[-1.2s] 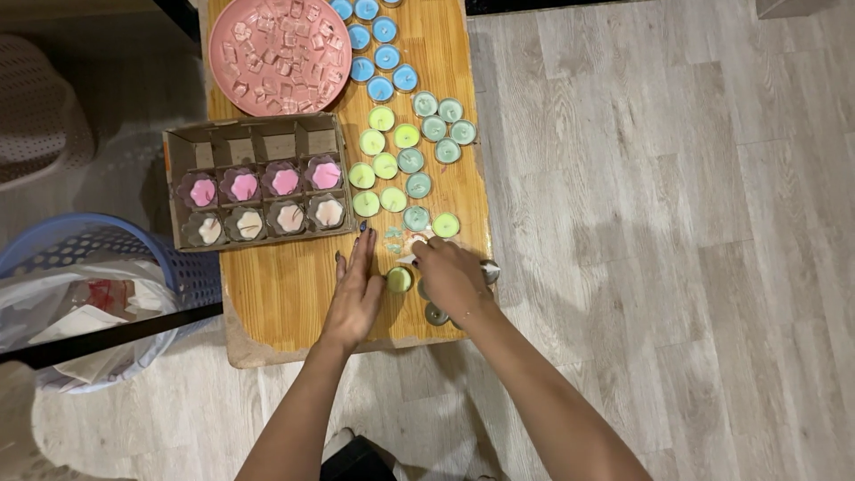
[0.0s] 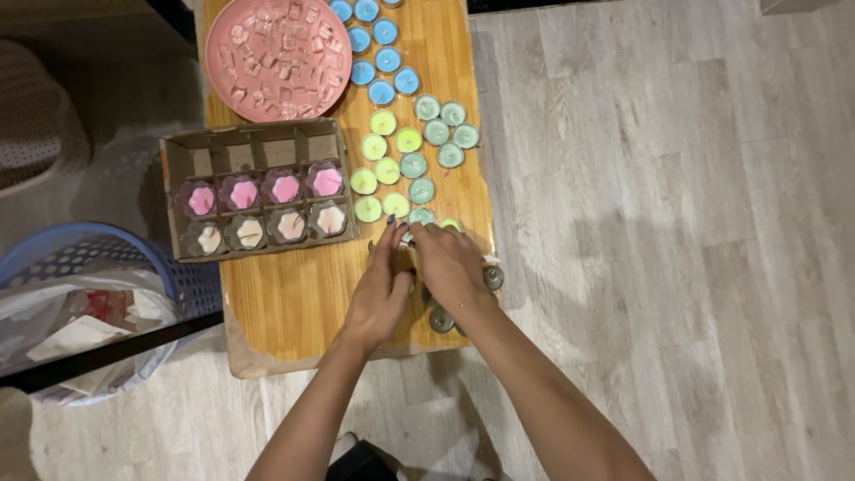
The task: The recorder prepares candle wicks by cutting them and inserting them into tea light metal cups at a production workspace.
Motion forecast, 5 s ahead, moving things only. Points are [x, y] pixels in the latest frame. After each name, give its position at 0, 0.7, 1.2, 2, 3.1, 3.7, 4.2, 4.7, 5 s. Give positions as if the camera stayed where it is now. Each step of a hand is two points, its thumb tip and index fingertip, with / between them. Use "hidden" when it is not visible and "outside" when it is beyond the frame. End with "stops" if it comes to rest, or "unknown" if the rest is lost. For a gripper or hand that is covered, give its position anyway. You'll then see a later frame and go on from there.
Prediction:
small white scraping tool: [409, 237] [429, 230] [435, 229] [421, 237] [406, 233] [406, 247] [437, 219] [442, 215] [421, 230]
left hand: [406, 272]/[395, 223] [410, 275]/[392, 216] [392, 276]/[383, 234] [391, 280]/[379, 234] [388, 281]/[377, 236] [403, 275]/[387, 236] [423, 260]/[406, 202] [431, 271]/[418, 215] [390, 269]/[384, 217]
right hand: [426, 248]/[417, 231] [437, 234]/[431, 224] [440, 234]/[439, 228] [438, 249]/[436, 236] [421, 241]/[416, 238] [417, 247]/[414, 250] [454, 224]/[451, 223] [454, 219]/[454, 220] [433, 238]/[432, 231]

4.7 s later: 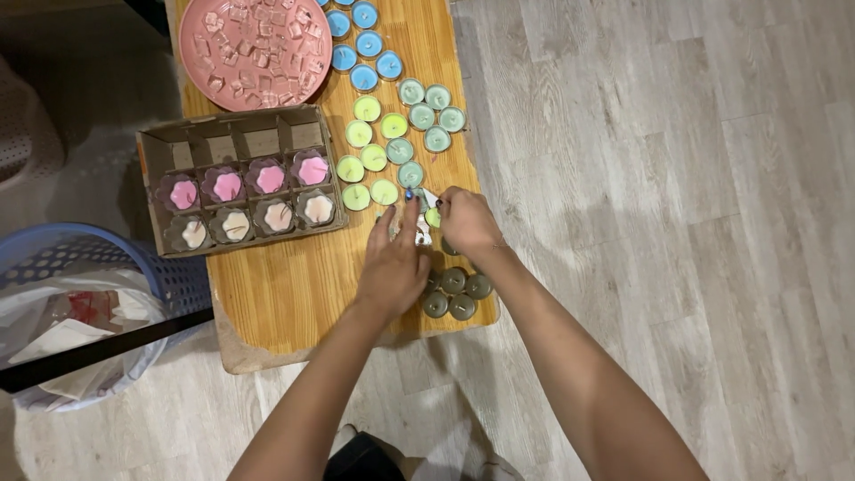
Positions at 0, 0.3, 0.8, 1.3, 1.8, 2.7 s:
small white scraping tool: [432, 199] [411, 216] [408, 219] [405, 223] [392, 233] [423, 198]
left hand: [423, 255]/[407, 200] [382, 255]/[373, 202] [374, 264]/[353, 216] [375, 272]/[363, 222] [385, 271]/[363, 228] [418, 245]/[396, 193]
right hand: [443, 203]/[443, 204] [424, 223]/[422, 216] [404, 230]/[393, 214] [425, 245]/[418, 221] [406, 254]/[406, 238] [435, 210]/[434, 206]

